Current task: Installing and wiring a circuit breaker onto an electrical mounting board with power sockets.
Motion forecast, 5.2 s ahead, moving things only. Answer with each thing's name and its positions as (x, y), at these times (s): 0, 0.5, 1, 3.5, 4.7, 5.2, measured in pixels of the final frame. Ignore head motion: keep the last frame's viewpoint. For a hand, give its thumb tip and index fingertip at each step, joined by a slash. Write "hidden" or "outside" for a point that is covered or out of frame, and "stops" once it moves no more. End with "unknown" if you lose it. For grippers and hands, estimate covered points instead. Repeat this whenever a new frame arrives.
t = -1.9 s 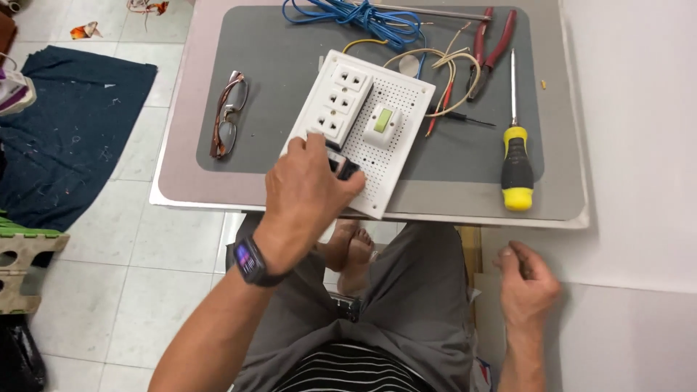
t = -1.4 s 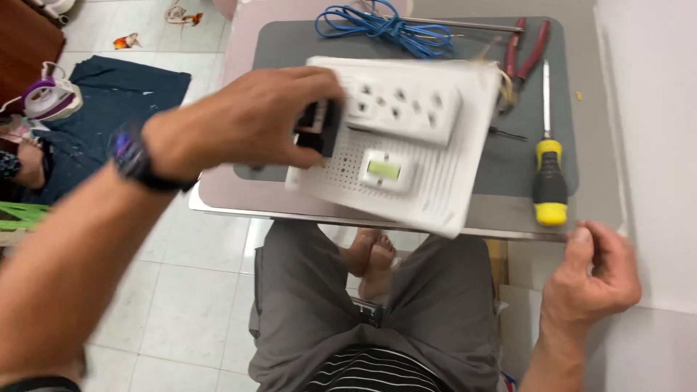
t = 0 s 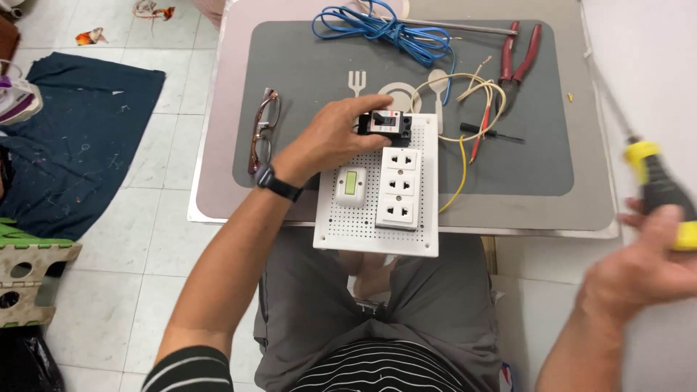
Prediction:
white mounting board with breaker, switch and sockets: (378, 182) (390, 179) (389, 193) (396, 169) (392, 179) (392, 179)
large yellow and black screwdriver: (651, 174) (601, 129) (537, 72) hidden (537, 164) (537, 164)
small thin black screwdriver: (487, 133) (487, 133) (487, 133) (487, 133) (350, 162) (355, 150)
left hand: (381, 144)/(388, 101) (390, 143)/(397, 107) (387, 144)/(394, 109) (426, 154)/(426, 131) (342, 153)/(347, 146) (361, 165)/(359, 159)

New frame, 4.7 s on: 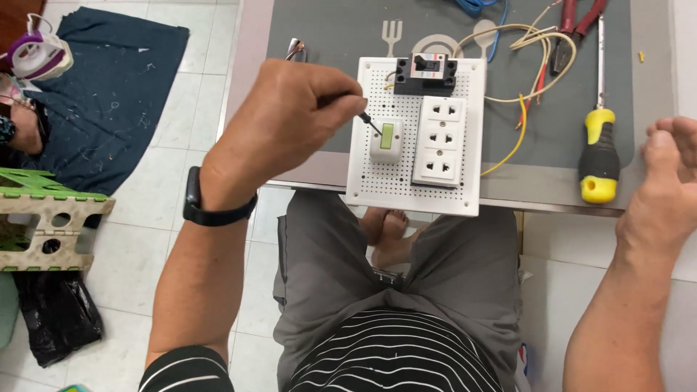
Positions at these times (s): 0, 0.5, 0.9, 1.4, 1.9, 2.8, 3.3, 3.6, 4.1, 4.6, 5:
small thin black screwdriver: (365, 117) (368, 104) (369, 94) (364, 87) hidden hidden hidden hidden hidden hidden hidden
left hand: (355, 103)/(362, 95) (377, 119)/(374, 112) (368, 115)/(369, 111) (363, 121)/(360, 121) (367, 127)/(372, 119) (370, 129)/(371, 126) (375, 133)/(378, 130) (367, 123)/(360, 134) (365, 127)/(362, 132) (371, 127)/(364, 139) (375, 129)/(371, 132)
right hand: (660, 140)/(669, 121) (670, 138)/(656, 110) (357, 90)/(380, 98) (357, 86)/(387, 95) (359, 104)/(387, 102) (353, 103)/(384, 103) (365, 114)/(388, 103) (344, 92)/(397, 93) (368, 89)/(398, 101) (370, 106)/(395, 103) (358, 88)/(402, 87)

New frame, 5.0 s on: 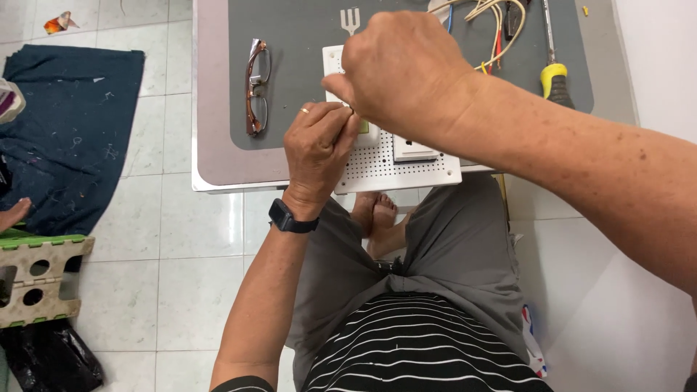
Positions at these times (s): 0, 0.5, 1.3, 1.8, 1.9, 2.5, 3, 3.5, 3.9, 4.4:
small thin black screwdriver: hidden hidden hidden (374, 120) (366, 102) (385, 76) hidden hidden hidden (381, 88)
left hand: (356, 116)/(353, 119) (355, 117)/(352, 123) (365, 130)/(357, 117) (358, 132)/(359, 121) (349, 122)/(350, 112) (388, 106)/(391, 92) (381, 108)/(381, 104) (382, 114)/(380, 111) (382, 115)/(381, 111) (381, 116)/(375, 119)
right hand: (334, 77)/(376, 71) (343, 81)/(375, 81) (349, 102)/(371, 96) (373, 89)/(387, 92) (374, 75)/(391, 73) (384, 82)/(379, 75) (366, 67)/(407, 82) (380, 85)/(409, 94) (368, 88)/(411, 88) (363, 92)/(414, 85)

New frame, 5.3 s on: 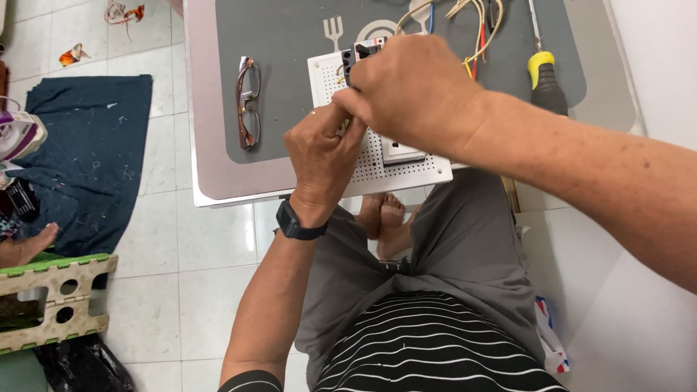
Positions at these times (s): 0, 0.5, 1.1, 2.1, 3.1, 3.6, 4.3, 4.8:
small thin black screwdriver: hidden hidden hidden (356, 96) (351, 91) (349, 89) (378, 90) (372, 95)
left hand: (363, 110)/(352, 128) (365, 115)/(355, 131) (370, 118)/(370, 122) (360, 120)/(359, 124) (360, 114)/(350, 126) (366, 119)/(351, 113) (368, 148)/(345, 93) (370, 151)/(352, 100)
right hand: (347, 91)/(385, 92) (349, 92)/(381, 94) (350, 99)/(373, 98) (340, 103)/(372, 90) (340, 90)/(375, 97) (348, 94)/(373, 96) (382, 79)/(385, 79) (374, 86)/(377, 85)

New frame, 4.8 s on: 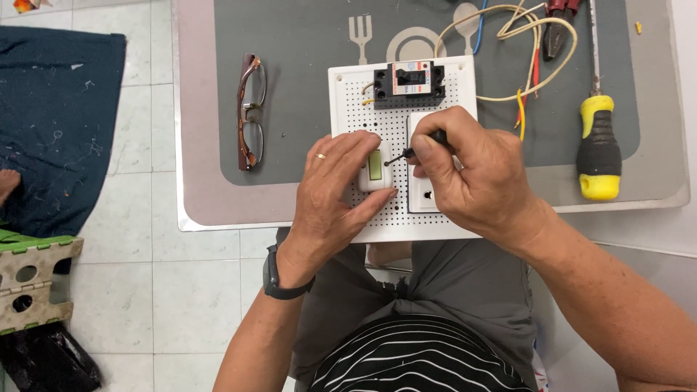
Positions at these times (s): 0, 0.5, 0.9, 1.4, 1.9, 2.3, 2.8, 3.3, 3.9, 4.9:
small thin black screwdriver: (411, 152) (407, 160) (404, 162) (419, 150) (400, 153) (401, 163) (403, 178) (399, 169) (395, 159) (397, 165)
left hand: (392, 197)/(379, 141) (392, 200)/(379, 145) (393, 199)/(381, 148) (395, 168)/(394, 170) (386, 174)/(388, 169) (380, 183)/(381, 178) (376, 198)/(379, 144) (399, 181)/(407, 173) (398, 185)/(402, 174) (406, 188)/(399, 185)
right hand: (416, 141)/(419, 141) (410, 151)/(417, 149) (405, 157)/(411, 155) (390, 134)/(451, 174) (372, 149)/(432, 163) (372, 181)/(393, 181) (415, 165)/(438, 167) (402, 160)/(450, 175) (389, 162)/(432, 169) (389, 169)/(442, 172)

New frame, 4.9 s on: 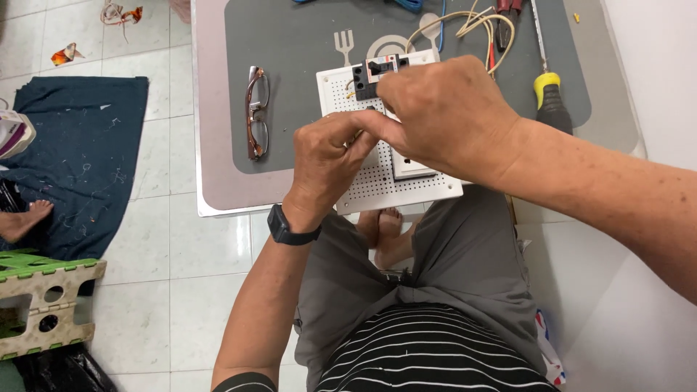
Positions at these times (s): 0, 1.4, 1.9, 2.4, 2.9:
small thin black screwdriver: (370, 110) hidden (380, 126) (372, 136) (456, 116)
left hand: (380, 133)/(374, 129) (386, 158)/(374, 126) (380, 171)/(365, 121) (381, 170)/(369, 123) (389, 170)/(361, 109)
right hand: (364, 111)/(404, 107) (383, 124)/(400, 120) (382, 109)/(404, 108) (379, 124)/(369, 117) (473, 97)/(454, 94)

